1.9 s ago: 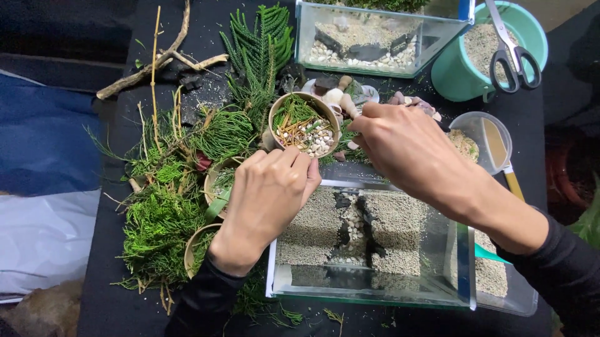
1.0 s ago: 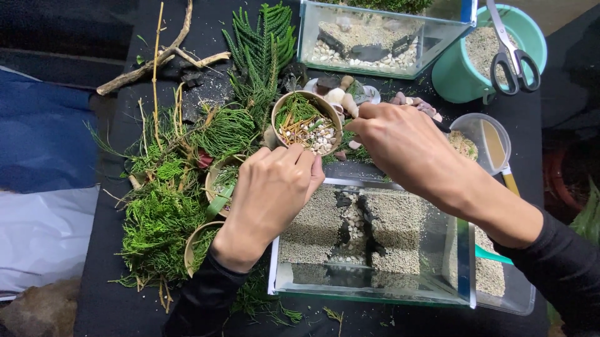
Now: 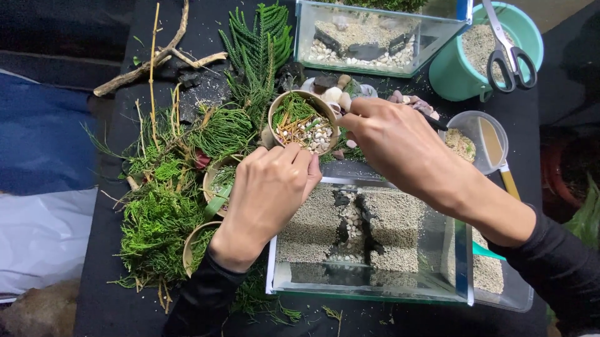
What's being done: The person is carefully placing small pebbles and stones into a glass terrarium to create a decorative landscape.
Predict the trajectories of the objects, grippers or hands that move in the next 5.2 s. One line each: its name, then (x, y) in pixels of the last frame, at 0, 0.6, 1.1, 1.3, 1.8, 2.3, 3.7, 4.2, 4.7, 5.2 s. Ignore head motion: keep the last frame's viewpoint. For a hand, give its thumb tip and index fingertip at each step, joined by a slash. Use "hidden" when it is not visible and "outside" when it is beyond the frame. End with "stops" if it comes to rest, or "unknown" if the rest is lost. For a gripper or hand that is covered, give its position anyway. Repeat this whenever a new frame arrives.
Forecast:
metal tweezers: (336, 127) (328, 131) (331, 132) (331, 131) (338, 127) (334, 129) (386, 167) (374, 234) (367, 230) (375, 192)
right hand: (367, 122)/(344, 122) (356, 125)/(335, 125) (358, 125)/(336, 125) (363, 121)/(337, 123) (355, 133)/(343, 123) (349, 131)/(337, 125) (424, 174)/(392, 164) (428, 232)/(390, 232) (403, 239)/(382, 225) (402, 206)/(380, 198)

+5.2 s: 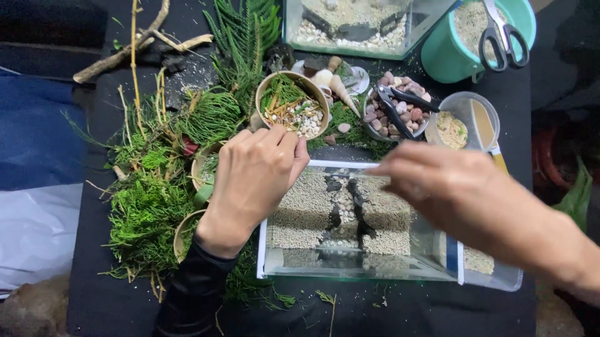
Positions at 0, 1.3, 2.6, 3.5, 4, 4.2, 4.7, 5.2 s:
metal tweezers: (366, 174) (325, 108) (332, 109) (365, 219) (357, 220) (357, 219) (366, 205) (339, 111)
left hand: (301, 142)/(292, 157) (302, 143)/(288, 156) (302, 143)/(288, 156) (300, 141)/(287, 163) (300, 140)/(287, 163) (300, 141)/(288, 161) (299, 141)/(288, 163) (289, 132)/(282, 143)
right hand: (392, 187)/(371, 180) (337, 114)/(346, 120) (357, 113)/(348, 120) (414, 221)/(381, 224) (390, 224)/(374, 221) (388, 228)/(374, 226) (429, 226)/(365, 202) (345, 118)/(335, 107)

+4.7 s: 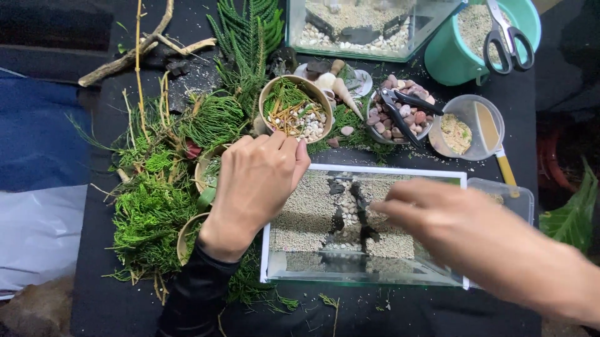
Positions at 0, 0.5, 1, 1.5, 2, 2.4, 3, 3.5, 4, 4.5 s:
metal tweezers: (369, 210) (341, 115) (333, 117) (332, 118) (379, 157) (372, 227) (362, 229) (364, 145) (335, 117) (333, 119)
left hand: (302, 145)/(290, 167) (291, 136)/(285, 147) (298, 140)/(288, 152) (301, 143)/(290, 157) (300, 143)/(291, 161) (301, 142)/(289, 163) (299, 143)/(288, 162) (299, 143)/(290, 160) (295, 143)/(283, 158) (296, 143)/(283, 159)
right hand: (433, 231)/(368, 206) (348, 122)/(337, 111) (342, 125)/(341, 124) (343, 123)/(338, 126) (411, 166)/(387, 151) (428, 236)/(376, 221) (400, 233)/(375, 227) (391, 159)/(366, 147) (345, 123)/(342, 123) (342, 126)/(337, 123)

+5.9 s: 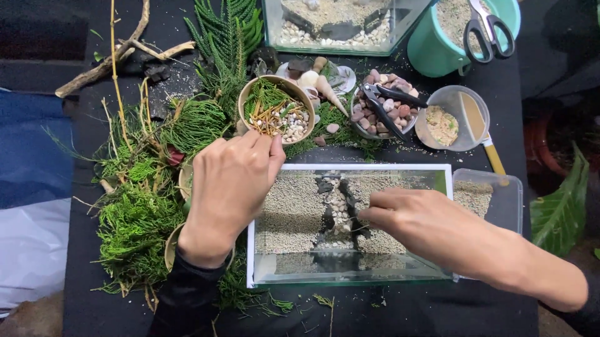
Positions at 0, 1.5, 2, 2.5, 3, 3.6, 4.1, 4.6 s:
metal tweezers: (360, 224) (346, 211) (349, 130) (311, 112) (311, 114) (316, 109) (368, 200) (349, 209)
left hand: (278, 140)/(268, 165) (278, 141)/(268, 165) (276, 140)/(266, 160) (259, 124)/(246, 128) (251, 146)/(255, 126) (259, 140)/(254, 124) (289, 147)/(274, 136) (294, 150)/(279, 141)
right hand: (400, 222)/(376, 225) (373, 217)/(361, 207) (372, 139)/(345, 122) (328, 114)/(311, 108) (331, 111)/(312, 110) (333, 115)/(321, 106) (396, 210)/(368, 190) (380, 218)/(364, 209)

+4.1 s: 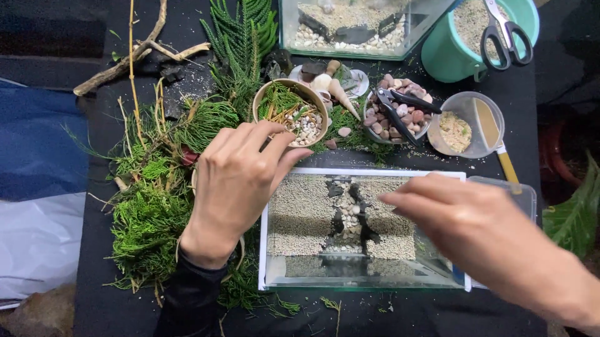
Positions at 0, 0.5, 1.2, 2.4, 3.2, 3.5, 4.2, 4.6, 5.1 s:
metal tweezers: (382, 207) (359, 214) (354, 211) (356, 206) (359, 201) (404, 180) (326, 118) (324, 122) (316, 124)
left hand: (303, 152)/(289, 141) (308, 155)/(293, 146) (309, 155)/(292, 146) (309, 156)/(292, 146) (308, 156)/(292, 146) (305, 154)/(292, 147) (282, 147)/(273, 137) (283, 149)/(277, 134) (281, 148)/(278, 133)
right hand: (410, 218)/(382, 197) (391, 224)/(375, 215) (383, 215)/(371, 212) (379, 209)/(376, 211) (383, 203)/(371, 202) (426, 190)/(409, 175) (338, 122)/(324, 109) (338, 128)/(321, 117) (345, 121)/(315, 121)

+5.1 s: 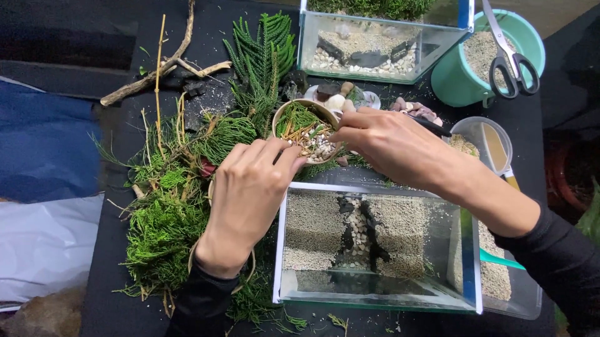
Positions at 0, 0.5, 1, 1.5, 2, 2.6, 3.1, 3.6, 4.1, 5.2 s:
metal tweezers: (332, 143) (332, 143) (332, 143) (329, 142) (328, 143) (422, 161) (385, 249) (374, 245) (369, 239) (384, 235)
left hand: (298, 165)/(296, 150) (299, 165)/(295, 152) (299, 165)/(296, 152) (299, 165)/(296, 152) (298, 165)/(296, 151) (315, 167)/(299, 158) (333, 175)/(312, 177) stops
right hand: (360, 141)/(331, 140) (364, 137)/(333, 141) (360, 136)/(335, 141) (358, 138)/(328, 137) (357, 135)/(326, 139) (444, 166)/(418, 149) (451, 259)/(391, 241) (404, 255)/(391, 249) (400, 253)/(386, 248) (435, 255)/(388, 231)

